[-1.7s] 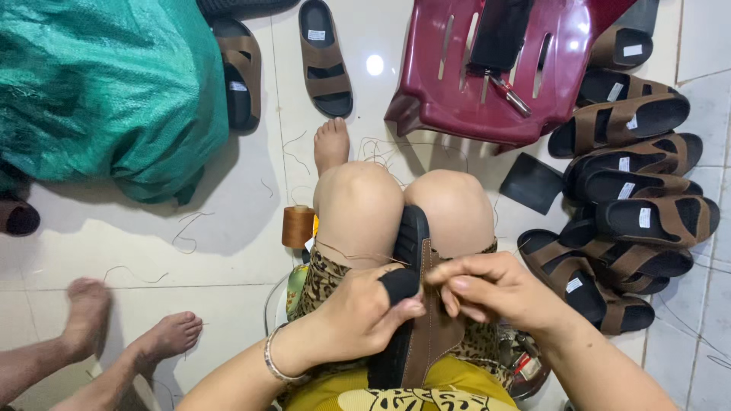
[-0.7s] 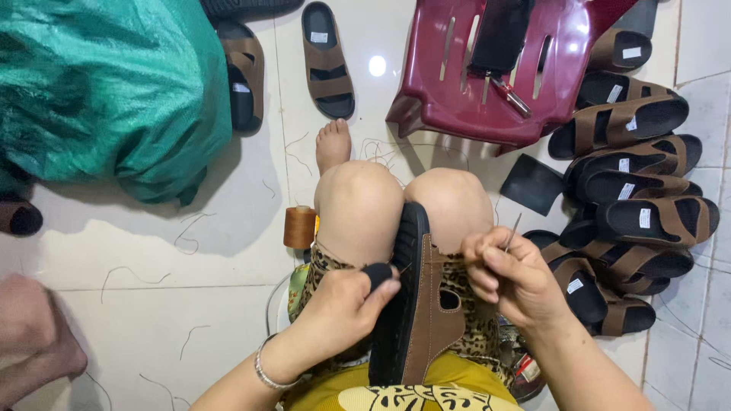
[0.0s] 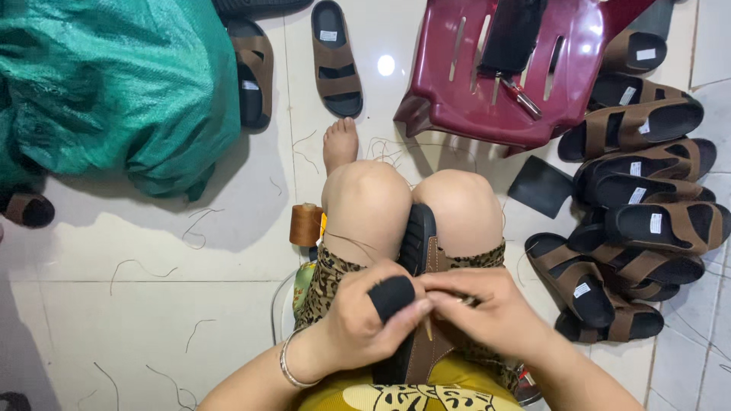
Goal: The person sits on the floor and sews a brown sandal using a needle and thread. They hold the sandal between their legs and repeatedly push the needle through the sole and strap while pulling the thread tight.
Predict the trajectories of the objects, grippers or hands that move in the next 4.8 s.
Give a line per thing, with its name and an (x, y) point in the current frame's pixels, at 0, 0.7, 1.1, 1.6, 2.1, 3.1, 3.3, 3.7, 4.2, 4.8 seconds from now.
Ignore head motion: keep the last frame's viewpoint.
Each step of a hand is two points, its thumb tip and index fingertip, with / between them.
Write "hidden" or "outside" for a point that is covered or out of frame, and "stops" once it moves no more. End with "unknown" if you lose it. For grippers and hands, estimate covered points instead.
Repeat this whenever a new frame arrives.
metal-handled sewing needle: (457, 297) (505, 274) (495, 266) (504, 266) (460, 282) (447, 262) (451, 265) (453, 263) (425, 255) (448, 263)
brown sewing thread: (427, 320) (452, 279) (410, 265) (403, 266) (435, 271) (398, 255) (398, 255) (387, 253) (375, 251) (361, 249)
left hand: (428, 301)/(420, 299) (444, 298)/(419, 309) (435, 300)/(414, 332) (386, 273)/(397, 252) (378, 255)/(408, 244) (405, 273)/(404, 217) (408, 298)/(406, 221) (414, 296)/(413, 230) (418, 288)/(403, 217) (402, 283)/(431, 250)
right hand: (430, 299)/(418, 283) (478, 288)/(464, 291) (469, 271)/(443, 263) (468, 255)/(468, 249) (452, 303)/(450, 265) (470, 290)/(444, 256) (464, 289)/(436, 259) (489, 295)/(437, 259) (422, 268)/(421, 246) (489, 286)/(444, 250)

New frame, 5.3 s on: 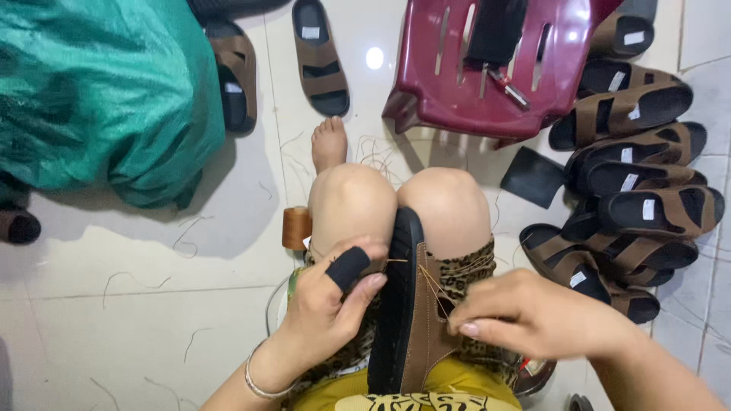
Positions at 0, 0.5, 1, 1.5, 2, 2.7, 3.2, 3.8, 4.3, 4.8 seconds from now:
metal-handled sewing needle: (438, 277) (433, 289) (524, 293) (507, 256) (441, 257) (454, 253) (432, 256) (540, 267) (452, 297) (452, 275)
brown sewing thread: (427, 279) (412, 265) (449, 289) (373, 214) hidden hidden (302, 207) (466, 263) (434, 275) (398, 262)
left hand: (376, 276)/(382, 254) (385, 285)/(386, 261) (337, 253)/(370, 231) (311, 110)/(324, 128) (406, 286)/(404, 202) (415, 283)/(399, 221) (358, 255)/(368, 262) (363, 252)/(363, 227) (402, 282)/(401, 251) (393, 284)/(351, 301)
right hand: (461, 332)/(450, 332) (437, 280)/(442, 276) (488, 315)/(482, 318) (473, 248)/(467, 260) (469, 278)/(434, 255) (489, 280)/(427, 250) (441, 269)/(435, 235) (554, 277)/(523, 240) (453, 302)/(452, 303) (450, 269)/(443, 263)

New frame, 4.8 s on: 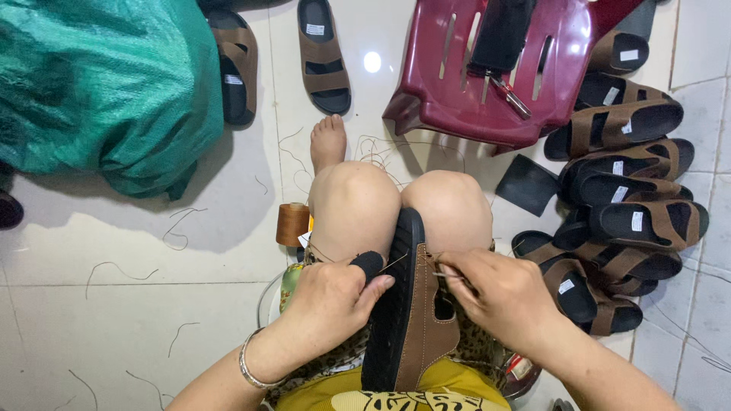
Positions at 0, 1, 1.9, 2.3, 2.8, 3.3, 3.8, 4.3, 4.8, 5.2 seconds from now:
brown sandal with black sole: (409, 303) (409, 303) (405, 300) (417, 281) (419, 297) (419, 278) (413, 284) (421, 276) stops
metal-handled sewing needle: (450, 275) (507, 284) hidden hidden (472, 269) (477, 254) (443, 243) (450, 248) (520, 258) (502, 270)
brown sewing thread: (397, 260) (398, 209) (362, 213) (362, 213) (362, 213) (355, 221) (348, 229) (341, 237) (416, 235) (402, 235)
left hand: (390, 283)/(347, 299) (383, 151)/(386, 121) (412, 377)/(366, 351) (415, 349)/(389, 293) (419, 286)/(427, 211) (422, 279)/(432, 203) (436, 275)/(426, 202) (421, 267)/(412, 276) (366, 213)/(348, 182) (459, 299)/(444, 295)
right hand: (449, 269)/(442, 263) (482, 297)/(471, 298) (419, 338)/(426, 291) (433, 329)/(443, 288) (494, 291)/(470, 260) (501, 282)/(453, 252) (446, 260)/(451, 235) (457, 263)/(459, 229) (485, 268)/(482, 267) (466, 271)/(442, 262)

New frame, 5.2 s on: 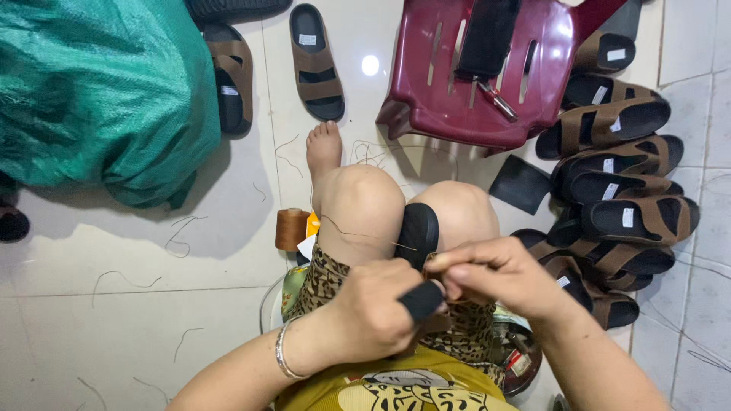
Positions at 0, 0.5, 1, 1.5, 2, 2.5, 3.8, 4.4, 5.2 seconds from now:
brown sandal with black sole: (418, 274) (418, 274) (418, 274) (418, 274) (408, 283) (404, 284) (407, 273) (414, 266) (403, 266)
metal-handled sewing needle: (485, 272) (521, 218) (511, 230) (563, 194) (455, 263) (460, 270) (431, 252) (445, 259) (528, 287)
brown sewing thread: (388, 242) (459, 252) (391, 185) (339, 185) (339, 185) (339, 185) (334, 190) (378, 221) (434, 261)
left hand: (442, 301)/(428, 298) (401, 284)/(419, 292) (344, 97)/(361, 97) (271, 131)/(252, 154) (413, 287)/(421, 200) (420, 284)/(419, 204) (389, 218)/(373, 240) (413, 277)/(423, 247) (358, 245)/(370, 235)
right hand: (452, 274)/(429, 265) (494, 225)/(489, 222) (474, 229)/(472, 223) (539, 200)/(554, 156) (467, 286)/(430, 260) (485, 299)/(432, 254) (438, 268)/(439, 235) (451, 275)/(443, 244) (513, 295)/(491, 256)

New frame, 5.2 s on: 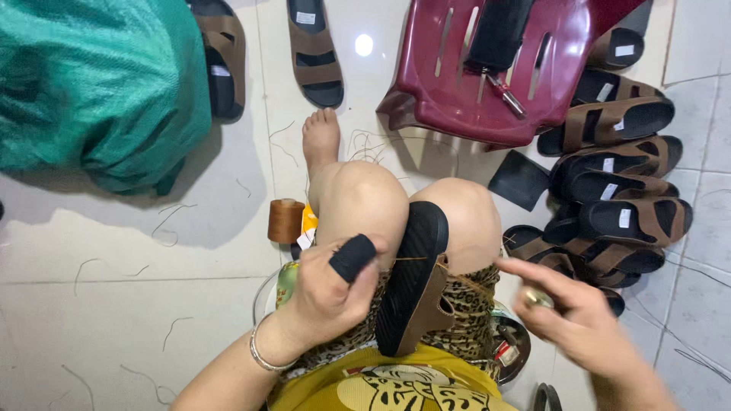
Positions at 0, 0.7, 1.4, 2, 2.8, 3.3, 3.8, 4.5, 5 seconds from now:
brown sandal with black sole: (415, 280) (421, 289) (412, 283) (412, 283) (412, 283) (412, 283) (412, 283) (416, 288) (428, 334)
metal-handled sewing needle: (537, 298) (453, 316) (521, 297) (487, 283) (468, 289) (467, 289) hidden hidden hidden
brown sewing thread: (440, 266) (419, 258) (454, 282) (400, 226) (431, 260) (385, 220) (376, 231) (328, 234) (419, 254)
red-handled thread snips: (507, 96) (507, 96) (507, 96) (507, 96) (507, 96) (507, 96) (507, 96) (524, 114) (477, 289)
left hand: (367, 256)/(381, 247) (406, 278)/(416, 253) (410, 260)/(445, 251) (400, 81)/(415, 100) (405, 252)/(415, 225) (352, 226)/(376, 182) (312, 169)/(310, 165) (420, 282)/(413, 265) (416, 275)/(412, 274)
right hand: (521, 305)/(499, 264) (472, 324)/(457, 307) (480, 298)/(482, 295) (458, 271)/(456, 279) (437, 295)/(448, 260) (449, 280)/(463, 292) (468, 251)/(467, 259) (521, 131)/(517, 118) (472, 294)/(468, 266)

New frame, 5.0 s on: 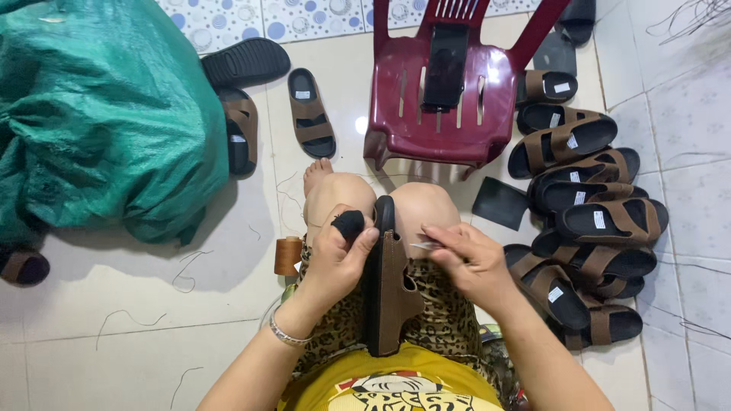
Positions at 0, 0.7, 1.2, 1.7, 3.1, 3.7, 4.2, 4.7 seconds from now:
brown sandal with black sole: (391, 277) (385, 284) (385, 280) (385, 274) (389, 272) (384, 273) (396, 274) (702, 205)
metal-handled sewing needle: hidden hidden (437, 254) (446, 244) (446, 238) (402, 240) (558, 250) outside
brown sewing thread: (391, 236) (383, 238) (381, 237) (375, 230) (328, 233) (311, 226) (378, 265) hidden
red-handled thread snips: (429, 241) (407, 238) (405, 238) (414, 229) (417, 217) (398, 225) (409, 197) outside
left hand: (375, 226)/(373, 229) (388, 232)/(383, 237) (377, 233)/(374, 241) (364, 236)/(370, 251) (376, 243)/(366, 249) (362, 238)/(362, 253) (366, 287)/(367, 286) (255, 267)/(270, 273)
right hand: (430, 251)/(423, 228) (399, 242)/(411, 231) (403, 246)/(416, 231) (412, 236)/(420, 227) (414, 226)/(425, 211) (418, 228)/(426, 226) (386, 205)/(404, 199) (721, 226)/outside

